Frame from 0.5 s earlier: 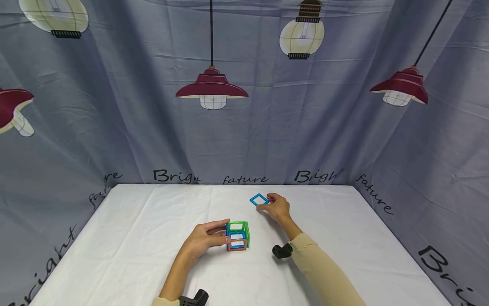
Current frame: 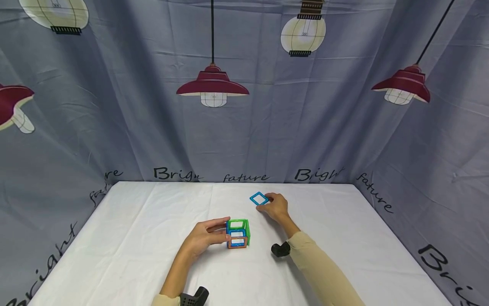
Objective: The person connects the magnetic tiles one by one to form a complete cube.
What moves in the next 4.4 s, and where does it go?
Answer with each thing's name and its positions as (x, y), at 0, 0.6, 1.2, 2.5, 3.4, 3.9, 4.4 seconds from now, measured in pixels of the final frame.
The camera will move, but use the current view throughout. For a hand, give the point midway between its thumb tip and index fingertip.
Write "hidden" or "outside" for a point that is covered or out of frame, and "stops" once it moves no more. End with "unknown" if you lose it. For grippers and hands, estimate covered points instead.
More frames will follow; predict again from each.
blue square magnetic tile: (259, 199) (259, 202) (248, 209) (238, 227) (238, 227) (240, 225) (246, 217)
multicolored magnetic tile box: (238, 234) (238, 234) (238, 234) (238, 235) (238, 236) (240, 233) (246, 226)
left hand: (236, 228) (236, 228) (236, 228) (236, 228) (236, 228) (238, 227) (245, 219)
right hand: (268, 202) (268, 205) (258, 211) (247, 228) (250, 229) (253, 229) (259, 220)

